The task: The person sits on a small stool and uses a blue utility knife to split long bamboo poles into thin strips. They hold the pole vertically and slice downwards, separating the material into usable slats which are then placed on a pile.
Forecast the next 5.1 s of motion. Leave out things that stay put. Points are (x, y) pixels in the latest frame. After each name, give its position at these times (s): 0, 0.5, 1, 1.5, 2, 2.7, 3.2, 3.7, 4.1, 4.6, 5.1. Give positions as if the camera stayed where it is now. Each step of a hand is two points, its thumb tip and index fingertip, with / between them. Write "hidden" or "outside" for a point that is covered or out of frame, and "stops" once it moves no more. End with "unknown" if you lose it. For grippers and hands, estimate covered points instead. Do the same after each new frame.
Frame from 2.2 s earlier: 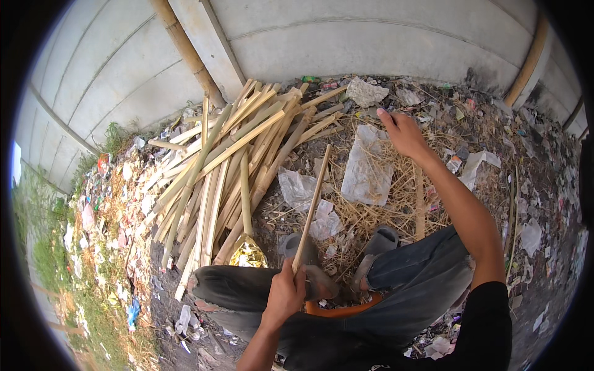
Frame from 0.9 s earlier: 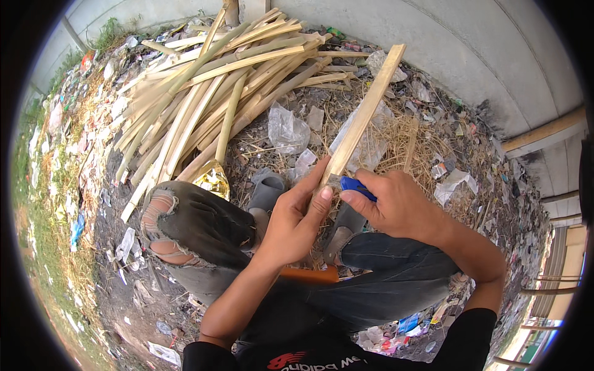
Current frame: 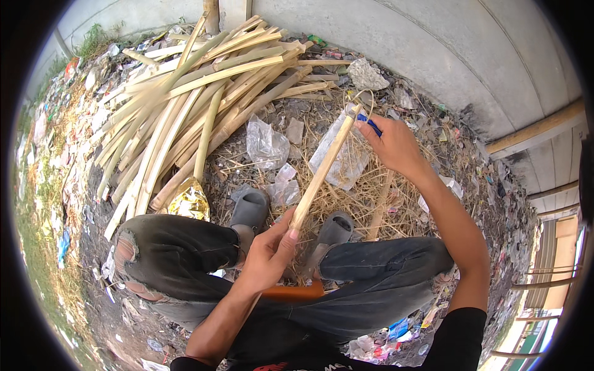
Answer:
split bamboo slat: (307, 198) (294, 200) (301, 209) (300, 210) (293, 198) (297, 185) (296, 186) (295, 185) (295, 189) (280, 192) (289, 187)
blue utility knife: (373, 126) (414, 101) (369, 118) (356, 127) (338, 134) (312, 201) (308, 205) (306, 203) (303, 206) (335, 176) (306, 204)
left hand: (296, 233)/(295, 212) (290, 236)/(281, 209) (297, 246)/(287, 217) (294, 247)/(289, 216) (289, 239)/(283, 208) (288, 237)/(281, 205) (287, 236)/(281, 206) (287, 235)/(281, 205) (287, 238)/(283, 207) (282, 231)/(268, 201) (285, 232)/(275, 200)
right hand: (360, 125)/(376, 139) (406, 103)/(403, 116) (362, 118)/(374, 137) (358, 133)/(365, 152) (334, 151)/(341, 166) (295, 205)/(311, 214) (294, 212)/(312, 215) (295, 212)/(320, 213) (292, 213)/(312, 223) (308, 197)/(326, 187) (287, 215)/(303, 214)

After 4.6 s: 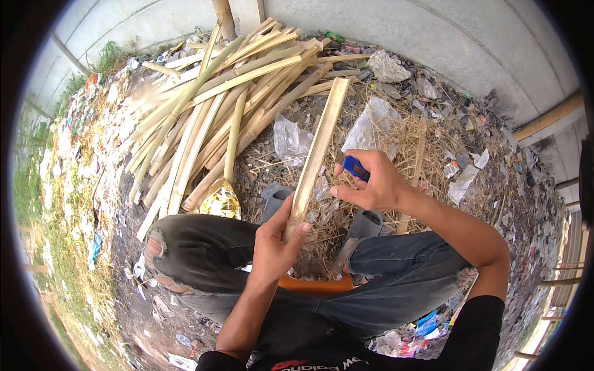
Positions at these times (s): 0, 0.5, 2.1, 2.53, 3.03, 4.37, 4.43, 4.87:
split bamboo slat: (305, 187) (313, 182) (296, 185) (296, 179) (302, 190) (303, 188) (310, 178) (306, 198)
blue utility knife: (356, 169) (329, 198) (310, 215) (313, 206) (344, 124) (348, 161) (329, 193) (390, 85)
left hand: (308, 225)/(294, 196) (310, 225)/(301, 195) (300, 223)/(291, 191) (301, 218)/(292, 190) (306, 229)/(299, 201) (301, 228)/(304, 204) (303, 227)/(305, 203) (301, 236)/(299, 213)
right hand: (330, 191)/(349, 180) (312, 209)/(327, 207) (304, 221)/(325, 214) (306, 210)/(324, 209) (340, 131)/(361, 142) (339, 168)/(354, 173) (324, 201)/(341, 198) (385, 85)/(394, 103)

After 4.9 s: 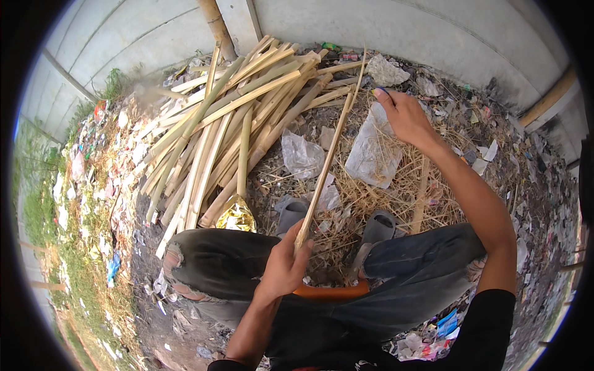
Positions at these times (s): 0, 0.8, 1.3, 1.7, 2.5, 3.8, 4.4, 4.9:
split bamboo slat: (312, 208) (313, 216) (311, 212) (306, 210) (302, 194) (308, 196) (302, 196) (299, 202)
blue utility knife: (381, 91) (381, 88) hidden hidden (317, 212) (358, 117) (339, 184) (328, 171)
left hand: (309, 244)/(306, 223) (310, 248)/(307, 227) (313, 244)/(308, 221) (309, 241)/(303, 217) (301, 237)/(297, 214) (308, 238)/(290, 211) (304, 236)/(287, 209) (304, 243)/(288, 216)

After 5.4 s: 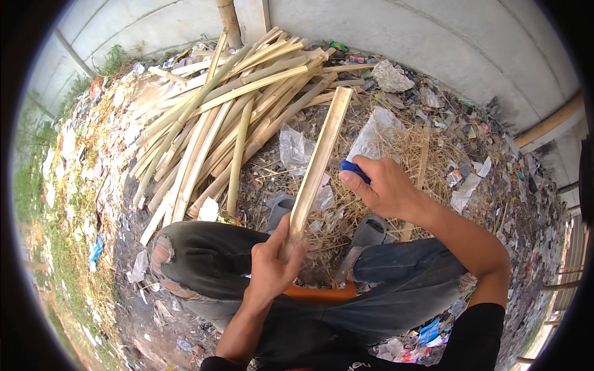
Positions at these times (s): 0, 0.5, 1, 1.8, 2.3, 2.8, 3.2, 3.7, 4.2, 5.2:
split bamboo slat: (303, 208) (318, 209) (313, 208) (292, 193) (282, 200) (284, 203) (290, 202) (293, 199) (296, 199) (301, 204)
blue utility knife: (355, 170) (385, 121) (417, 110) (318, 224) (330, 205) (370, 275) (316, 233) (311, 230) (308, 228) (313, 232)
left hand: (302, 242)/(290, 216) (311, 246)/(305, 220) (311, 243)/(298, 216) (297, 236)/(285, 202) (300, 235)/(277, 199) (305, 237)/(277, 199) (308, 241)/(286, 199) (309, 237)/(286, 198) (307, 234)/(285, 203) (308, 237)/(288, 212)
right hand: (345, 176)/(361, 179) (372, 120)/(388, 134) (403, 106)/(407, 128) (319, 232)/(325, 228) (323, 242)/(335, 223) (377, 331)/(353, 277) (313, 242)/(323, 238) (314, 237)/(327, 240) (314, 237)/(331, 243) (317, 240)/(332, 247)

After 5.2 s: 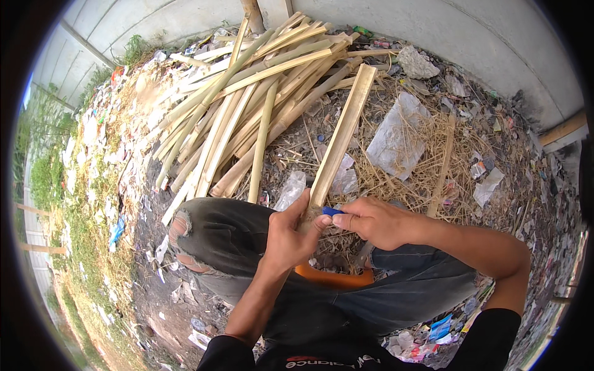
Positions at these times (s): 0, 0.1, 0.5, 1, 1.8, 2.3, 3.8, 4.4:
blue utility knife: (332, 212) (333, 212) (328, 210) (358, 233) (338, 236) (334, 229) (334, 217) (344, 234)
left hand: (328, 218)/(309, 192) (327, 218)/(310, 193) (323, 215)/(316, 190) (337, 227)/(324, 204) (333, 238)/(329, 211) (332, 230)/(327, 218) (327, 219)/(319, 220) (330, 241)/(326, 223)
right hand: (336, 220)/(352, 229) (335, 220)/(350, 226) (332, 222)/(348, 220) (343, 232)/(349, 248) (335, 241)/(346, 257) (333, 236)/(341, 252) (332, 220)/(342, 237) (337, 236)/(352, 251)

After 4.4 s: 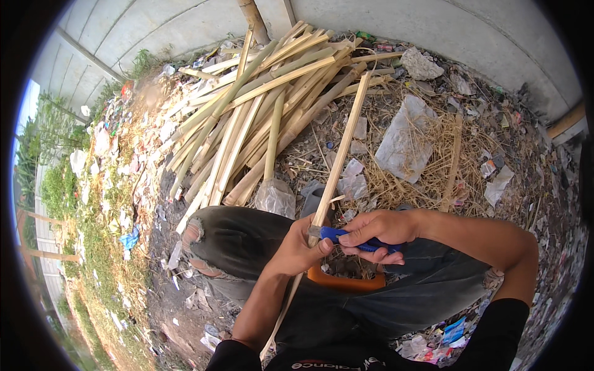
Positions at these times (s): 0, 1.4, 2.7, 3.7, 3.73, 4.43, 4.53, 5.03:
split bamboo slat: (325, 202) (322, 194) (327, 195) (325, 188) (323, 190) (316, 201) (317, 205) (329, 215)
blue utility knife: (349, 238) (344, 223) (345, 224) (347, 206) (349, 191) (344, 230) (337, 235) (462, 92)
left hand: (335, 245)/(333, 229) (335, 230)/(331, 211) (327, 229)/(323, 211) (325, 232)/(314, 222) (324, 233)/(313, 223) (318, 237)/(321, 226) (318, 238)/(321, 227) (324, 254)/(325, 238)
right hand: (342, 241)/(357, 255) (338, 228)/(366, 244) (336, 236)/(361, 233) (342, 207)/(371, 203) (343, 197)/(372, 195) (338, 243)/(369, 236) (330, 250)/(364, 241) (452, 67)/(455, 100)

